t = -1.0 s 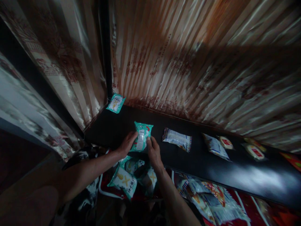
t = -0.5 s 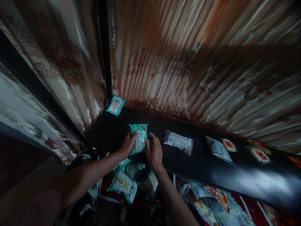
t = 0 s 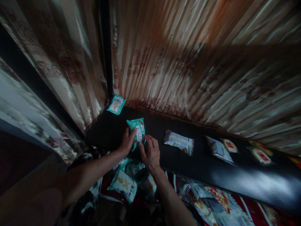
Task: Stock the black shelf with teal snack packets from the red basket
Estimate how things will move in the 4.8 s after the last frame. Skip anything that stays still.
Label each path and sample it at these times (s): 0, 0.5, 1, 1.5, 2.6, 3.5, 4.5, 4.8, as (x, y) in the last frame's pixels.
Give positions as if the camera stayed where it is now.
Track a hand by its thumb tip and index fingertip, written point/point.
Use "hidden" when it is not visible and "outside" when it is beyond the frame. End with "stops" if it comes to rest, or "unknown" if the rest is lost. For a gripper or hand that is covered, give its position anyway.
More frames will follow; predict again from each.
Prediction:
teal snack packet: (136, 131) (143, 132) (150, 132) (142, 134) (138, 140) (136, 130) (120, 115) (115, 111)
left hand: (135, 129)/(133, 129) (134, 131)/(137, 127) (140, 133)/(138, 128) (141, 131)/(139, 130) (137, 132)/(137, 131) (132, 137)/(132, 129) (114, 125)/(115, 118) (113, 121)/(110, 115)
right hand: (141, 143)/(142, 136) (140, 145)/(148, 132) (149, 142)/(148, 135) (146, 144)/(145, 137) (146, 138)/(144, 137) (140, 135)/(139, 133) (121, 120)/(123, 119) (117, 115)/(119, 114)

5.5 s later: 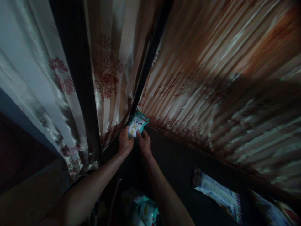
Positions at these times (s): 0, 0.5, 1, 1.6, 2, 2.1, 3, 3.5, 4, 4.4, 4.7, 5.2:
left hand: (130, 137)/(129, 126) (131, 137)/(131, 127) (130, 136)/(131, 128) (131, 137)/(132, 127) (131, 139)/(131, 128) (131, 140)/(131, 129) outside/(145, 221) outside/(139, 225) outside outside outside outside
right hand: (138, 131)/(137, 130) (137, 131)/(137, 130) (137, 131)/(139, 129) (137, 131)/(140, 129) (138, 136)/(142, 132) (138, 137)/(142, 133) (154, 225)/(149, 214) outside outside outside outside outside

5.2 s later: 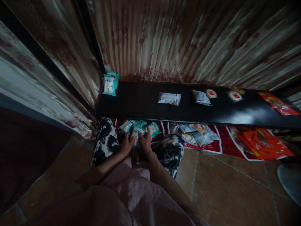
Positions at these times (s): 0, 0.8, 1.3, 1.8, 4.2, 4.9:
left hand: (133, 138)/(131, 134) (133, 134)/(134, 139) (134, 136)/(134, 137) (134, 134)/(136, 133) (130, 131)/(133, 133) (127, 129)/(132, 134)
right hand: (141, 132)/(146, 127) (138, 135)/(140, 131) (138, 137)/(142, 131) (138, 137)/(142, 130) (140, 136)/(138, 135) (137, 139)/(139, 135)

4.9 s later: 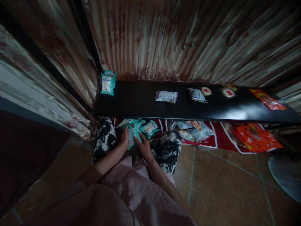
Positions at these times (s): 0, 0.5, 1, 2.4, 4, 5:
teal snack packet: (133, 134) (134, 135) (135, 135) (133, 127) (127, 119) (118, 103)
left hand: (126, 127)/(131, 132) (127, 128)/(131, 132) (127, 129)/(130, 131) (134, 126)/(133, 126) (124, 119)/(121, 118) (114, 105)/(113, 104)
right hand: (136, 137)/(138, 133) (137, 139)/(138, 135) (138, 138)/(140, 134) (133, 144)/(132, 132) (128, 121)/(129, 119) (119, 107)/(120, 106)

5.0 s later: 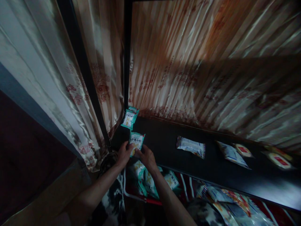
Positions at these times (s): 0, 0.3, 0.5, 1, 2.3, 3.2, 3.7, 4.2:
teal snack packet: (136, 143) (134, 137) (132, 135) (129, 128) (128, 121) stops
left hand: (132, 144)/(130, 142) (130, 140)/(128, 137) (128, 137)/(127, 135) (125, 131)/(123, 129) (124, 126)/(123, 122) (125, 127)/(123, 125) stops
right hand: (137, 149)/(138, 146) (135, 145)/(137, 141) (134, 141)/(136, 138) (130, 135)/(131, 132) (129, 129)/(130, 125) (129, 128)/(133, 123) (129, 130)/(132, 125) (132, 134)/(136, 128)

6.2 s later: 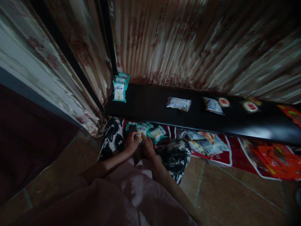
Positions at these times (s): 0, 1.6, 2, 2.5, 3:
teal snack packet: (141, 131) (144, 137) (142, 138) (139, 137) (138, 138)
left hand: (137, 137)/(138, 135) (136, 133)/(136, 131) (135, 130)/(137, 132) (139, 130)/(137, 130) (136, 129)/(137, 130)

